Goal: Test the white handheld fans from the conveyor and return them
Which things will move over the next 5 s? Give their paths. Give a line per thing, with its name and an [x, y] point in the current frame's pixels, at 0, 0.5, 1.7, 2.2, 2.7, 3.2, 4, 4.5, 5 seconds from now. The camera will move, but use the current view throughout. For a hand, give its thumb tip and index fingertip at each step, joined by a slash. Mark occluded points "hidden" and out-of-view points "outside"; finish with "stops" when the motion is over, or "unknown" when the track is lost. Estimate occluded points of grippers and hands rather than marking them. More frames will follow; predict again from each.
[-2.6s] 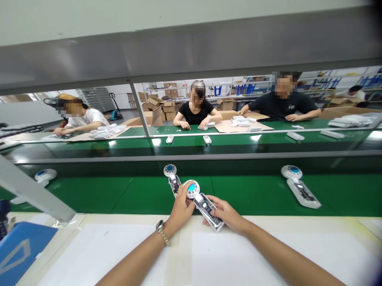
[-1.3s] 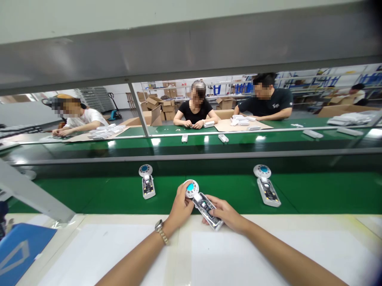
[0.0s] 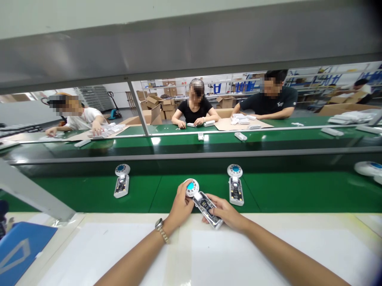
white handheld fan: [204, 205] [203, 203] [34, 196] stops
white handheld fan: [122, 182] [122, 182] [122, 182] [91, 174] [91, 169] [136, 157] [191, 200] [187, 202] [189, 202]
white handheld fan: [236, 185] [236, 185] [199, 186] [189, 183] [188, 174] [199, 178] [208, 200] stops
left hand: [192, 198]/[193, 181] [191, 199]/[192, 180] [119, 187]/[118, 179] [95, 179]/[89, 177] [89, 177]/[87, 179] [145, 182]/[146, 174] [195, 199]/[188, 193] [193, 204]/[190, 193] [194, 204]/[189, 194]
right hand: [208, 210]/[200, 195] [209, 210]/[202, 194] [202, 193]/[209, 183] [190, 195]/[192, 185] [188, 180]/[191, 176] [198, 185]/[200, 180] [206, 197]/[203, 186] stops

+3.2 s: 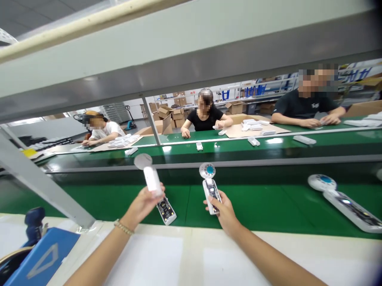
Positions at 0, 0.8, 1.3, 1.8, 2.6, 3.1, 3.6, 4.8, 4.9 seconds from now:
white handheld fan: [150, 177] [205, 218] [198, 220] [200, 220] [200, 220] [201, 222] [201, 222] [196, 232] [192, 236]
white handheld fan: [211, 190] [223, 216] [217, 217] [217, 218] [218, 217] [218, 218] [218, 218] [228, 242] [233, 246]
left hand: [157, 193]/[158, 184] [207, 212]/[200, 205] [206, 217]/[202, 205] [206, 217]/[201, 205] [205, 217]/[200, 205] [207, 222]/[200, 205] [207, 221]/[200, 204] [193, 199]/[202, 208] [186, 197]/[202, 209]
right hand: [210, 196]/[212, 191] [219, 211]/[215, 198] [217, 213]/[214, 198] [217, 212]/[213, 199] [217, 213]/[213, 199] [217, 219]/[214, 198] [216, 218]/[214, 198] [223, 211]/[212, 218] [226, 204]/[215, 226]

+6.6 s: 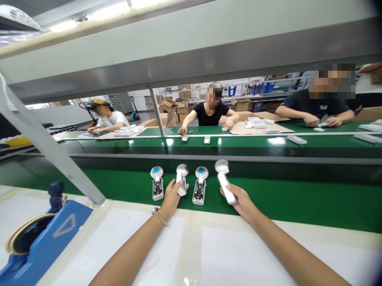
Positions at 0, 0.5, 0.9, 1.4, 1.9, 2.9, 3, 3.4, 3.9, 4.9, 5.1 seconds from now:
white handheld fan: [181, 180] [196, 196] [198, 198] [198, 198] [199, 198] [200, 199] [201, 199] [201, 199] [201, 199] [196, 214] [198, 210]
white handheld fan: [225, 183] [228, 195] [224, 194] [222, 196] [221, 195] [221, 197] [221, 197] [221, 196] [221, 196] [230, 210] [228, 206]
left hand: [182, 181]/[178, 176] [200, 198]/[197, 187] [201, 200]/[199, 191] [203, 201]/[201, 191] [204, 201]/[201, 191] [205, 205]/[202, 193] [205, 206]/[202, 193] [205, 205]/[202, 193] [205, 206]/[203, 192] [198, 189]/[204, 204] [200, 191]/[203, 196]
right hand: [226, 186]/[225, 184] [223, 187]/[220, 192] [222, 195]/[220, 187] [220, 196]/[221, 187] [219, 196]/[219, 188] [218, 201]/[218, 187] [218, 201]/[218, 188] [217, 201]/[218, 187] [218, 201]/[218, 187] [228, 184]/[218, 201] [223, 186]/[217, 196]

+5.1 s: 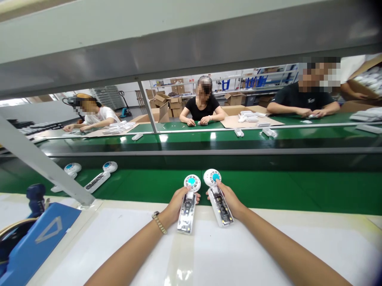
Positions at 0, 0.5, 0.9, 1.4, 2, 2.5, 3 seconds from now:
white handheld fan: [189, 205] [192, 191] [190, 188] [186, 185] [174, 181] [163, 182] [163, 182]
white handheld fan: [218, 199] [205, 190] [203, 185] [199, 185] [188, 183] [179, 179] [177, 180]
left hand: [192, 187]/[195, 190] [193, 187]/[190, 178] [199, 199]/[187, 178] [198, 197]/[189, 180] [187, 192]/[182, 180] [193, 196]/[192, 189] [195, 199]/[199, 197]
right hand: [215, 180]/[210, 190] [207, 197]/[206, 179] [205, 202]/[206, 179] [204, 200]/[203, 187] [204, 202]/[201, 194] stops

